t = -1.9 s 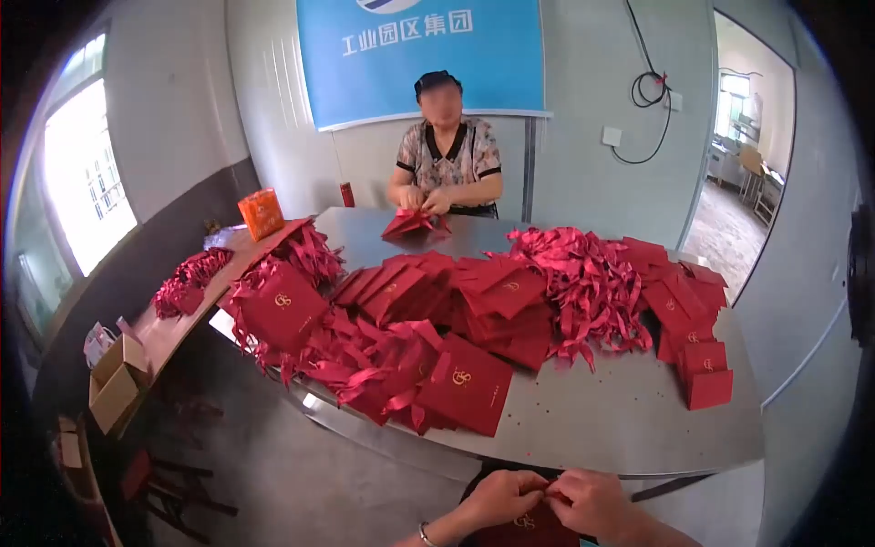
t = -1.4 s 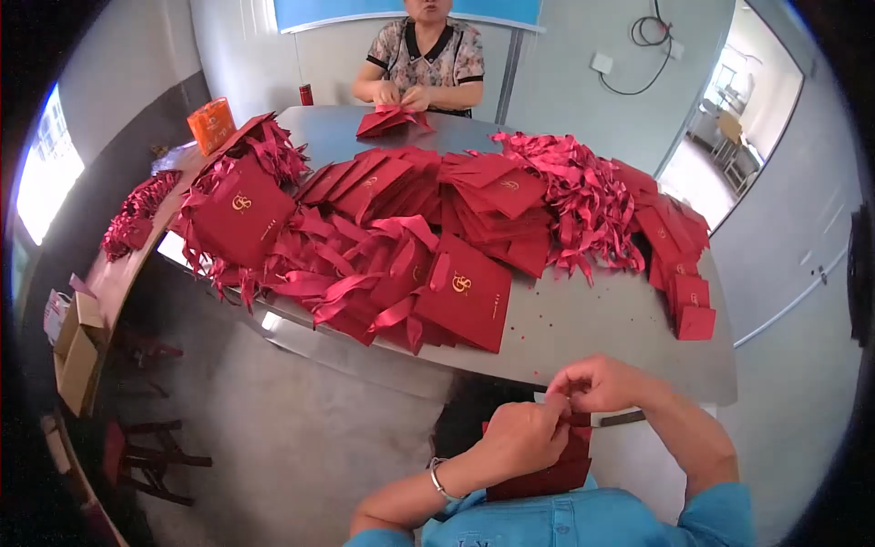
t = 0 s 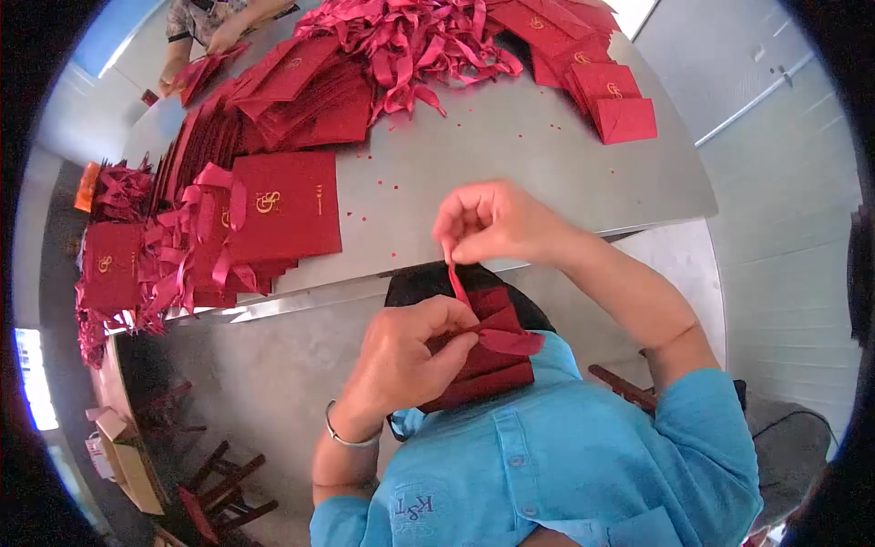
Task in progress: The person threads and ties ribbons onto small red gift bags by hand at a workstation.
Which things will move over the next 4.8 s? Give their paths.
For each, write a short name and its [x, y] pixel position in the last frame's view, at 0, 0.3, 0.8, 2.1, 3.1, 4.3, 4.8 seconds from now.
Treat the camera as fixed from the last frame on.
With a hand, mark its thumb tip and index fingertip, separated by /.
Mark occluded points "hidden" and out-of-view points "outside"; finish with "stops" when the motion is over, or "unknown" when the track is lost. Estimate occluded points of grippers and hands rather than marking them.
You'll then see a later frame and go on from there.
small red gift bag: [487, 358] [481, 348] [472, 331] [461, 327] [451, 328] [449, 328] [442, 330]
pink satin ribbon: [489, 335] [475, 316] [472, 296] [472, 270] [461, 235] [463, 239] [457, 262]
left hand: [465, 337]/[465, 326] [460, 324]/[458, 311] [459, 301]/[458, 286] [451, 274]/[447, 267] [448, 273]/[446, 266] [439, 280]/[445, 269] [430, 286]/[435, 265]
right hand: [459, 257]/[443, 240] [451, 217]/[438, 199] [447, 204]/[442, 190] [511, 302]/[509, 295] [502, 248]/[494, 232] [471, 228]/[473, 217] [463, 272]/[460, 261]

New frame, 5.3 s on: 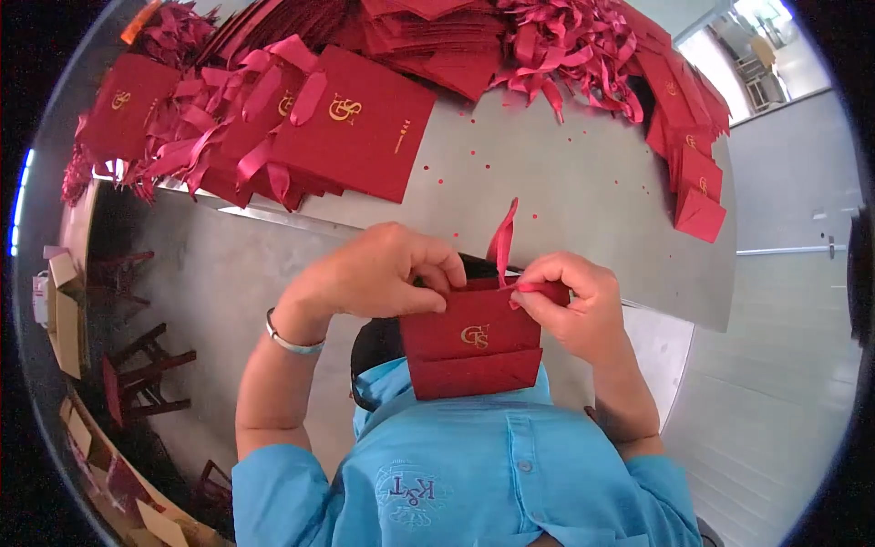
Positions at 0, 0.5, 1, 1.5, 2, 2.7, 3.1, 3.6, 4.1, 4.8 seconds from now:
small red gift bag: [472, 341] [466, 346] [459, 342] [468, 341] [461, 342] [465, 356] stops
pink satin ribbon: [511, 273] [501, 263] [501, 270] [505, 259] [495, 259] [489, 278] [490, 277] [490, 274] [487, 269] [487, 262]
left hand: [434, 304]/[450, 286] [434, 312]/[455, 287] [424, 323]/[442, 302] [431, 325]/[455, 293] [418, 317]/[443, 282] [426, 330]/[438, 289] [431, 324]/[432, 285] [430, 334]/[434, 287] [436, 326]/[436, 289] [443, 319]/[437, 314]
right hand: [524, 296]/[531, 288] [500, 305]/[497, 299] [493, 320]/[496, 324] [498, 305]/[502, 305] [488, 306]/[493, 300] [476, 302]/[486, 295] [481, 301]/[488, 293] [475, 305]/[488, 294] [477, 303]/[486, 296] [470, 310]/[462, 293]

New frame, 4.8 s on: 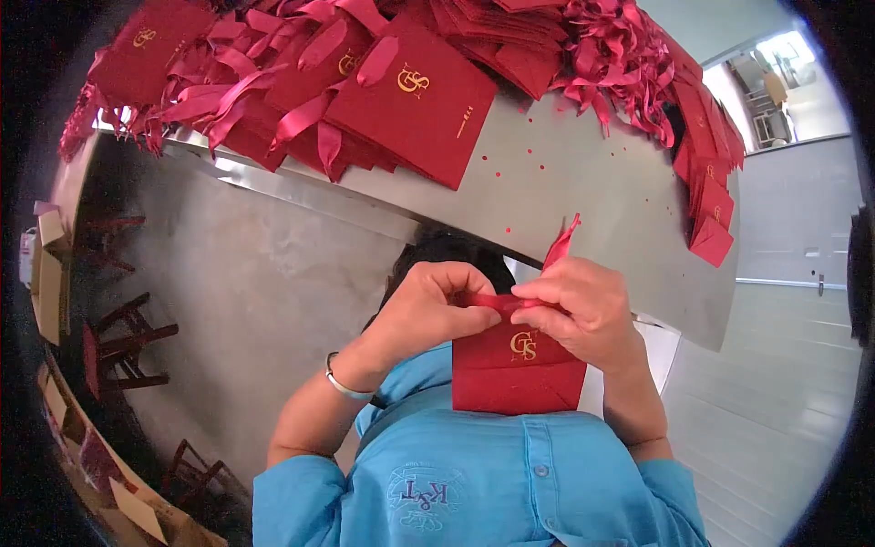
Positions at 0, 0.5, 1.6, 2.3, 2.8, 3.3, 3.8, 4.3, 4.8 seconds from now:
small red gift bag: [517, 358] [501, 359] [499, 376] [538, 378] [534, 371] [540, 375] [543, 375] [546, 372] [548, 363]
pink satin ribbon: [552, 263] [551, 270] [530, 315] [578, 351] [583, 318] [582, 357] [589, 319] [569, 345] [588, 336]
left hand: [496, 316]/[490, 310] [485, 322]/[489, 308] [494, 321]/[501, 305] [499, 324]/[507, 305] [502, 327]/[516, 297] [496, 322]/[520, 299] [498, 333]/[515, 314] stops
right hand: [527, 309]/[527, 291] [523, 317]/[523, 313] [531, 335]/[539, 322] [589, 365]/[557, 347] [594, 304]/[596, 279] [611, 344]/[586, 341] [595, 344]/[561, 313] [588, 344]/[579, 348] [582, 311]/[558, 309]

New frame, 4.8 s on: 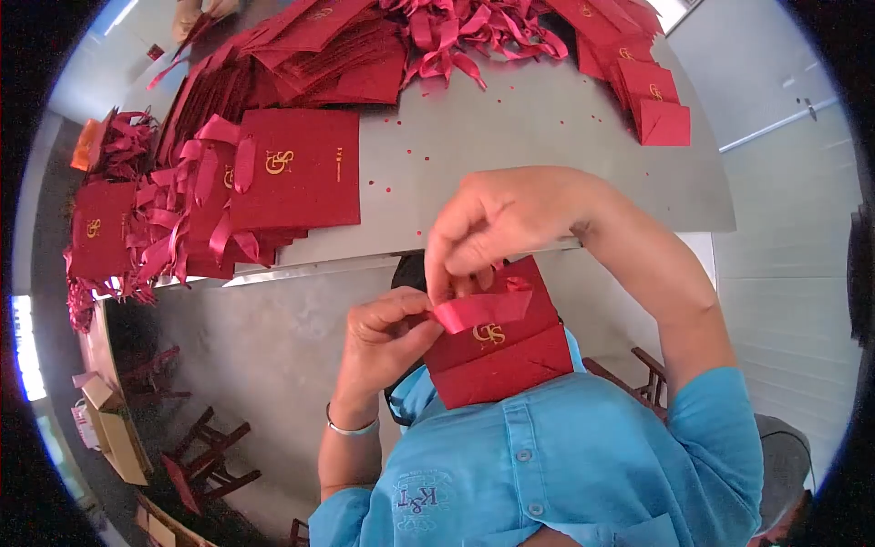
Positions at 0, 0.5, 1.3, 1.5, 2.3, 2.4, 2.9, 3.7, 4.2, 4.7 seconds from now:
small red gift bag: [498, 339] [492, 338] [511, 338] [514, 340] [507, 327] [509, 322] [520, 320] [534, 313] [536, 322] [541, 319]
pink satin ribbon: [484, 309] [493, 326] [510, 355] [488, 311] [494, 286] [496, 280] [512, 270] [530, 259] [517, 241] [525, 249]
left hand: [435, 322]/[444, 304] [433, 325]/[424, 308] [446, 337]/[442, 320] [451, 343]/[444, 326] [451, 309]/[447, 287] [453, 301]/[451, 282] [491, 315]/[493, 293] [516, 302]/[522, 280] stops
right hand: [462, 290]/[439, 298] [456, 299]/[423, 291] [454, 271]/[419, 264] [431, 196]/[409, 182] [541, 248]/[559, 255] [541, 251]/[553, 258] [554, 250]/[564, 242] [542, 190]/[549, 177] [530, 279]/[528, 262] [536, 267]/[540, 262]

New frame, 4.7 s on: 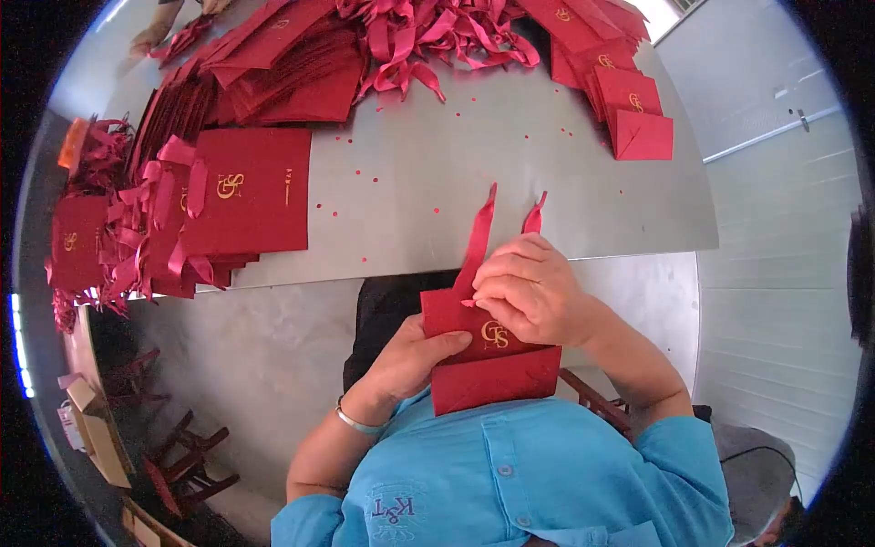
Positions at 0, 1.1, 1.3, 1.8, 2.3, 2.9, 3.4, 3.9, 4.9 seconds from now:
pink satin ribbon: [472, 280] [484, 311] [481, 305] [483, 290] [487, 291] [489, 293] [466, 271] [474, 274] [482, 308]
left hand: [468, 335]/[478, 312] [455, 354]/[473, 324] [458, 348]/[473, 316] [462, 342]/[478, 314] [468, 341]/[479, 311] [466, 341]/[476, 313] [470, 338]/[480, 312] [469, 337]/[483, 320] [451, 347]/[469, 319]
right hand: [484, 298]/[486, 295] [508, 272]/[516, 291] [497, 255]/[511, 271] [482, 215]/[497, 206] [477, 217]/[456, 199] [481, 206]/[471, 180] [482, 320]/[472, 308] [484, 309]/[485, 307] [501, 257]/[520, 275]

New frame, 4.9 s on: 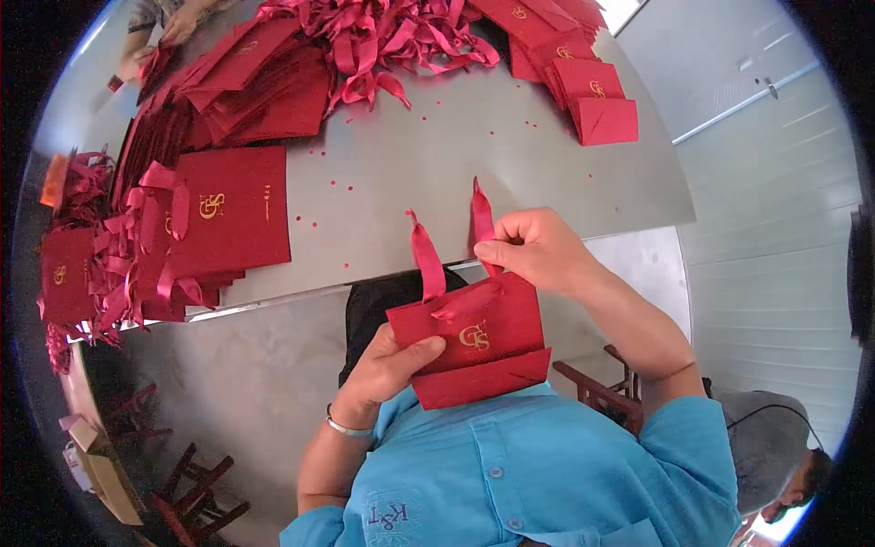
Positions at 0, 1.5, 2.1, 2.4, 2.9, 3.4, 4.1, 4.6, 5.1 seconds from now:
small red gift bag: [472, 341] [492, 252] [488, 255] [501, 233] [475, 189] [445, 180] [428, 202] stops
pink satin ribbon: [465, 299] [442, 201] [437, 207] [446, 184] [385, 195] [312, 165] stops
pink satin ribbon: hidden hidden hidden hidden hidden hidden hidden [374, 70] [395, 166]
left hand: [438, 340]/[453, 311] [368, 133]/[392, 121] [366, 141]/[360, 123] [363, 126]/[368, 124] [338, 184]/[345, 165] [407, 211]/[401, 190] [398, 201]/[388, 184] [394, 183]/[381, 166] [365, 123]/[378, 117]
right hand: [477, 248]/[498, 264] [558, 232]/[535, 205] [544, 235]/[525, 215] [557, 216]/[538, 194] [522, 239]/[508, 222] [449, 275]/[445, 241] [367, 70]/[359, 55] [436, 69]/[450, 88] [460, 239]/[465, 228]

